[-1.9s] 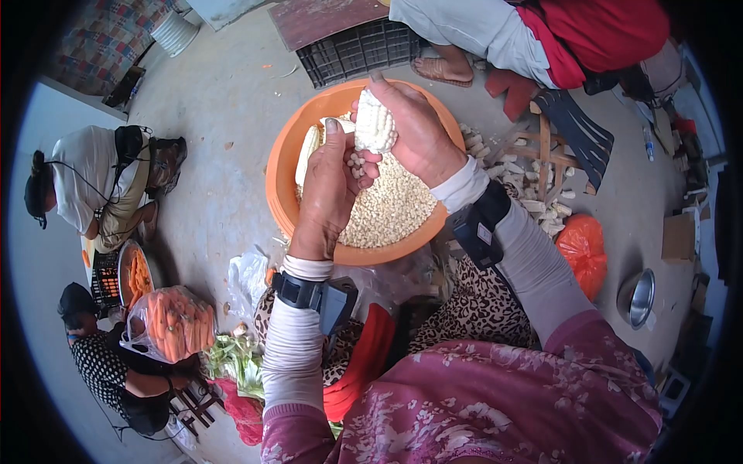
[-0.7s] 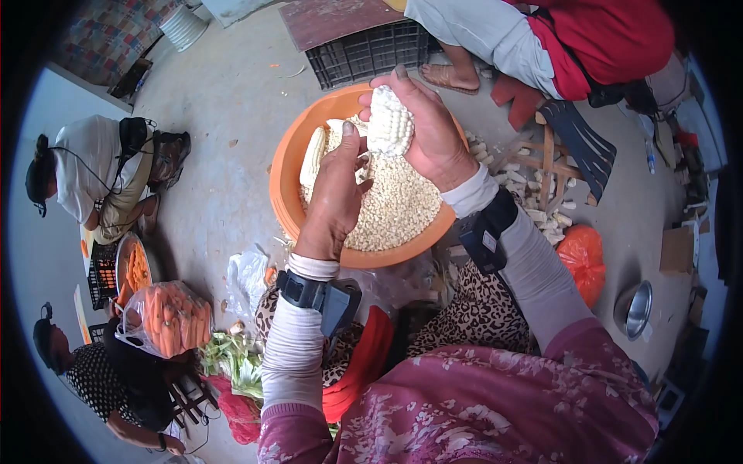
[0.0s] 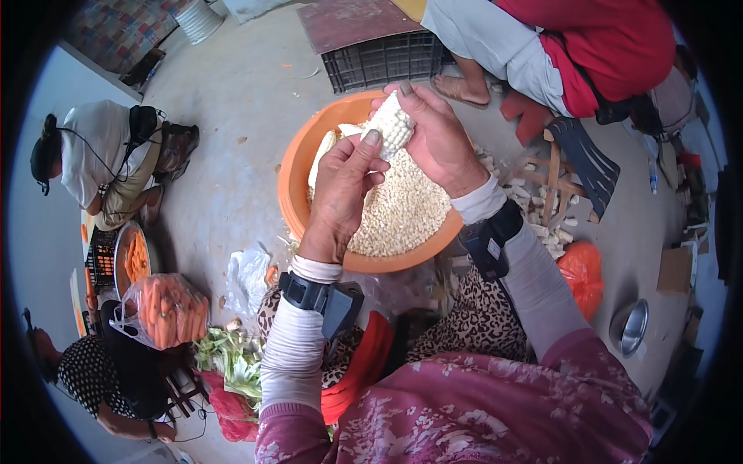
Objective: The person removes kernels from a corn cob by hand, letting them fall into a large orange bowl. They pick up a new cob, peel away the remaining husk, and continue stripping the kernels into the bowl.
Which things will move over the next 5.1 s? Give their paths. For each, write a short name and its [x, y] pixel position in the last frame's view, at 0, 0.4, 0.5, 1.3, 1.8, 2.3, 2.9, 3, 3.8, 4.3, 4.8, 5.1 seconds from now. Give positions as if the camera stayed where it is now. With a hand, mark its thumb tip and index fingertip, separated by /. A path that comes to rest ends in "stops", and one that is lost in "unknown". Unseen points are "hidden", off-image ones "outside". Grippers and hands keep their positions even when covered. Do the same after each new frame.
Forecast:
short white corn cob piece: [389, 125] [390, 121] [388, 121] [380, 122] [372, 133] [393, 120] [400, 122] stops
left hand: [370, 135]/[385, 142] [349, 126]/[369, 134] [364, 129]/[383, 143] [364, 142]/[380, 141] [371, 162]/[378, 144] [352, 127]/[382, 137] [368, 137]/[385, 141] [370, 140]/[387, 142] [379, 152]/[397, 152] [379, 146]/[397, 146] stops
right hand: [407, 89]/[391, 91] [414, 90]/[396, 86] [412, 93]/[395, 89] [398, 101]/[388, 89] [380, 111]/[375, 96] [413, 90]/[399, 86] [415, 86]/[402, 84] [412, 87]/[401, 86] [404, 96]/[394, 92] [411, 89]/[401, 89] [417, 89]/[405, 87] [411, 89]/[401, 87]

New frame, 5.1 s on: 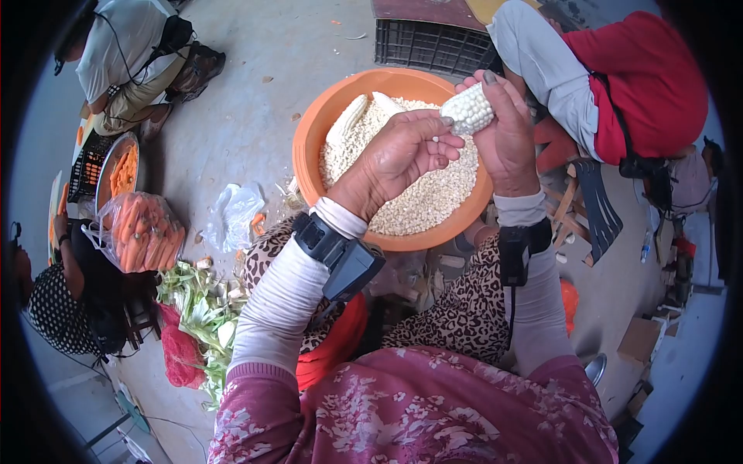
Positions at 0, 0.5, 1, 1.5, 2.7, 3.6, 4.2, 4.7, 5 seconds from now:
short white corn cob piece: [468, 110] [454, 116] [458, 111] [460, 111] [467, 110] [453, 109] [447, 114] [438, 118] [433, 111]
left hand: [442, 121]/[456, 125] [434, 133]/[448, 129] [436, 141]/[450, 124] [435, 118]/[451, 124] [448, 120]/[458, 128] [454, 135]/[451, 116] [450, 103]/[449, 114] [428, 84]/[449, 115] [420, 77]/[447, 112]
right hand: [491, 79]/[478, 74] [462, 87]/[460, 79] [478, 82]/[471, 75] [475, 83]/[470, 77] [489, 81]/[477, 77] [497, 77]/[465, 77] [466, 89]/[450, 100] [462, 88]/[445, 111] [470, 85]/[440, 97]

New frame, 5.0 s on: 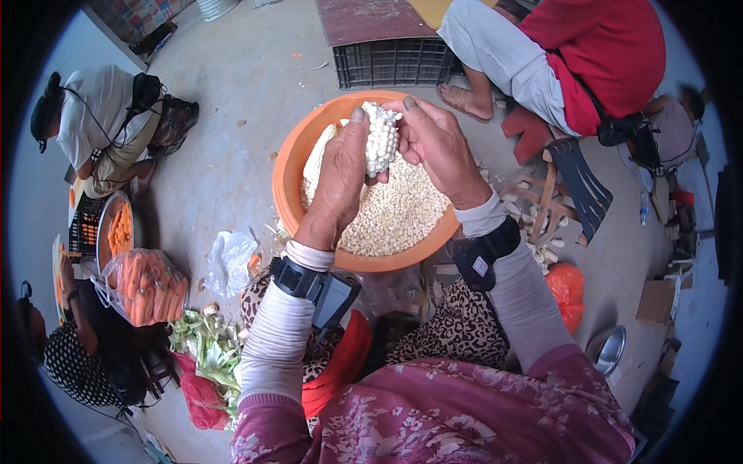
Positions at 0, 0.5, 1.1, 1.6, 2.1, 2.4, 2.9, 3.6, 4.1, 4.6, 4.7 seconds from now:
short white corn cob piece: [378, 137] [384, 142] [388, 142] [381, 146] [377, 142] [377, 146] [380, 145] [372, 142] [389, 148] [373, 141] [372, 140]
left hand: [357, 108]/[394, 134] [371, 115]/[393, 140] [375, 120]/[387, 147] [375, 121]/[390, 139] [362, 111]/[386, 137] [369, 116]/[388, 139] [368, 114]/[390, 141] [354, 109]/[382, 135] [375, 118]/[399, 143] [353, 110]/[384, 132] [353, 108]/[384, 128]
right hand: [408, 104]/[385, 120] [395, 112]/[385, 130] [394, 111]/[395, 132] [389, 119]/[382, 129] [403, 111]/[384, 126] [385, 125]/[380, 125] [397, 115]/[389, 130] [391, 121]/[382, 124] [407, 101]/[393, 122] [393, 119]/[382, 122] [397, 117]/[384, 120]

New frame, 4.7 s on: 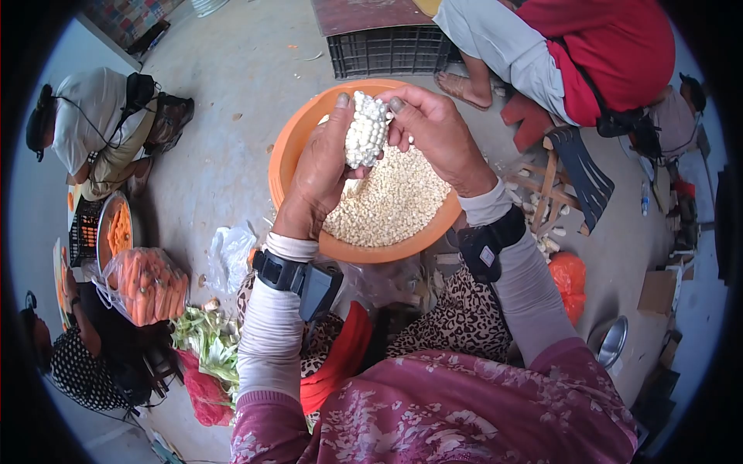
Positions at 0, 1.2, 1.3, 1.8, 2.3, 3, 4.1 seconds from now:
short white corn cob piece: [366, 129] [368, 133] [367, 134] [373, 136] [376, 136] [368, 131] [369, 113]
left hand: [344, 96]/[378, 117] [348, 99]/[379, 125] [349, 101]/[379, 125] [356, 102]/[384, 132] [357, 105]/[379, 137] [320, 94]/[378, 121] [344, 93]/[359, 116]
right hand: [390, 105]/[378, 108] [385, 107]/[374, 112] [378, 113]/[374, 116] [375, 116]/[377, 114] [376, 116]/[381, 111] [389, 139]/[372, 97] [382, 113]/[384, 112]

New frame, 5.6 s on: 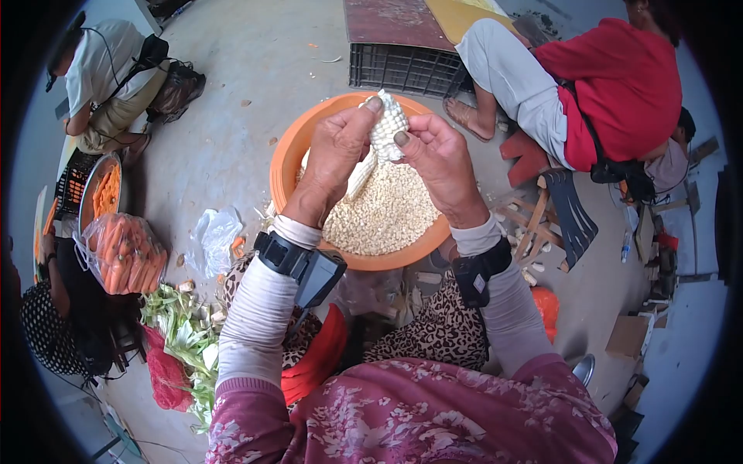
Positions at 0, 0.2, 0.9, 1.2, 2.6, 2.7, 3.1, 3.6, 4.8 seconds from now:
short white corn cob piece: [388, 126] [387, 126] [402, 123] [400, 124] [404, 125] [404, 125] [416, 132] [424, 123] [421, 130]
left hand: [378, 104]/[387, 128] [374, 101]/[386, 124] [398, 126]/[403, 122] [414, 144]/[414, 125] [416, 158]/[414, 123] [417, 158]/[415, 126] [411, 143]/[417, 132] [409, 134]/[420, 129] [404, 133]/[422, 136]
right hand: [400, 135]/[398, 127] [395, 140]/[398, 127] [397, 157]/[419, 93] [394, 163]/[409, 97] [417, 138]/[408, 122] [425, 126]/[413, 115] [437, 111]/[421, 106] [447, 104]/[430, 92] [433, 104]/[420, 100]

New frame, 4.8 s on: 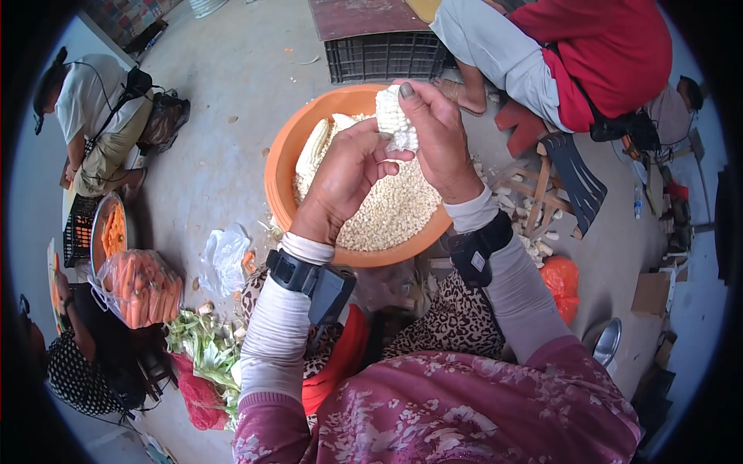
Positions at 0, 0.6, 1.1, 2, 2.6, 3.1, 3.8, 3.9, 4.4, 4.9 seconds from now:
short white corn cob piece: [397, 119] [378, 108] [362, 127] [354, 132] [356, 126] [348, 126] [358, 133] stops
left hand: [380, 127]/[400, 125] [360, 104]/[377, 120] [315, 95]/[366, 98] [308, 101]/[359, 103] [310, 98]/[362, 100] [308, 101]/[355, 104] [328, 99]/[365, 108] stops
right hand: [404, 90]/[392, 88] [384, 110]/[384, 84] [363, 140]/[361, 102] [356, 153]/[352, 110] [371, 140]/[364, 104] [367, 138]/[356, 123] [362, 153]/[355, 144] [362, 152]/[353, 145] [357, 140]/[350, 143] [358, 139]/[353, 147]

